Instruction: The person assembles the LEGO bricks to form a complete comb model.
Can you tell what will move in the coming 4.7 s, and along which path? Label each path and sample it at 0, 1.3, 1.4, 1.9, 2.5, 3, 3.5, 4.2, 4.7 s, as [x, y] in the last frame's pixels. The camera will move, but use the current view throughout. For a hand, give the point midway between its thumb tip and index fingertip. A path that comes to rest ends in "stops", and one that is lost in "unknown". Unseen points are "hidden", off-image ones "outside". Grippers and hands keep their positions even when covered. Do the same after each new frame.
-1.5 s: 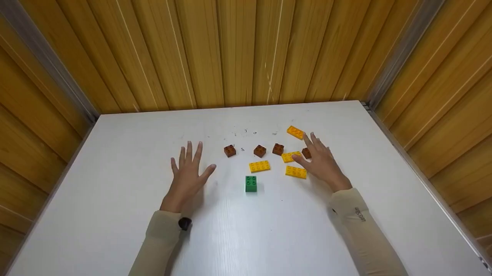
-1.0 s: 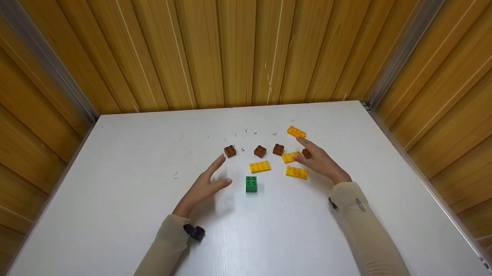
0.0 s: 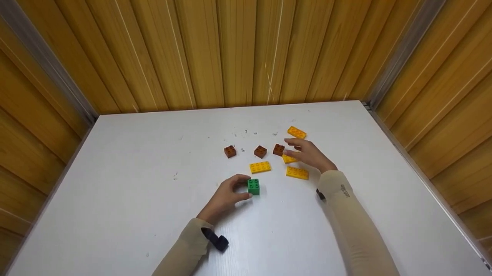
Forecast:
brown square LEGO brick: [279, 150] [279, 150] [277, 150] [277, 151] [276, 151] [275, 151] [271, 152] [261, 166] [255, 176]
right hand: [288, 148] [283, 152] [281, 152] [280, 153] [281, 154] [279, 153] [276, 155] [265, 169] [260, 179]

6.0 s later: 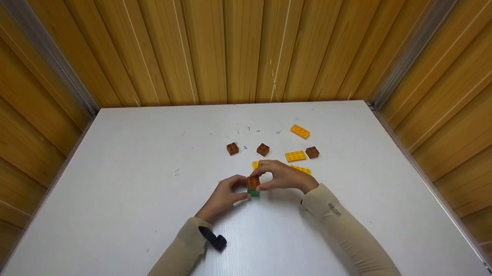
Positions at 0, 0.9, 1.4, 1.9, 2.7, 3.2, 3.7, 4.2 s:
right hand: [258, 187] [259, 188] [260, 188] [259, 188] [258, 188] [259, 188] [258, 187] [263, 179]

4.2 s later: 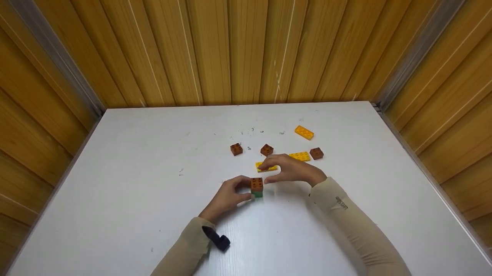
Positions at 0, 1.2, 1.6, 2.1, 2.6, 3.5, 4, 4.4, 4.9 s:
right hand: [266, 179] [269, 168] [267, 169] [265, 171] [265, 173] [267, 169] [267, 168] [266, 170] [265, 173]

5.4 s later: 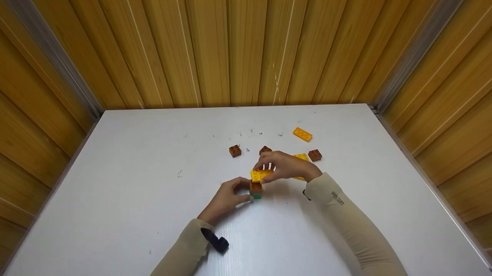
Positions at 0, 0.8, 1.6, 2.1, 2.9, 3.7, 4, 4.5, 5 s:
right hand: [262, 180] [261, 186] [261, 188] [262, 188] [262, 188] [261, 188] [261, 187] [268, 172] [284, 159]

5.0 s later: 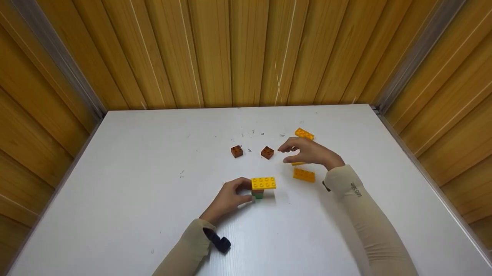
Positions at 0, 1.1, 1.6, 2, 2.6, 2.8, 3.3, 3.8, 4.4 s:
brown square LEGO brick: [317, 155] [317, 155] [316, 155] [317, 156] [314, 158] [313, 157] [308, 155] [300, 154] [288, 157]
right hand: [286, 160] [317, 156] [320, 157] [320, 158] [316, 160] [316, 159] [310, 158] [301, 159] [289, 160]

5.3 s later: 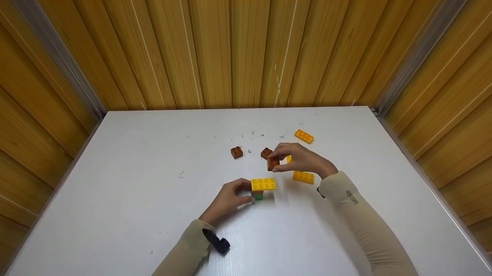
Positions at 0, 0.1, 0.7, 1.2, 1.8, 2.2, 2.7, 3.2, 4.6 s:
brown square LEGO brick: [274, 164] [272, 165] [263, 174] [258, 179] [258, 181] stops
right hand: [275, 168] [274, 169] [265, 179] [261, 184] stops

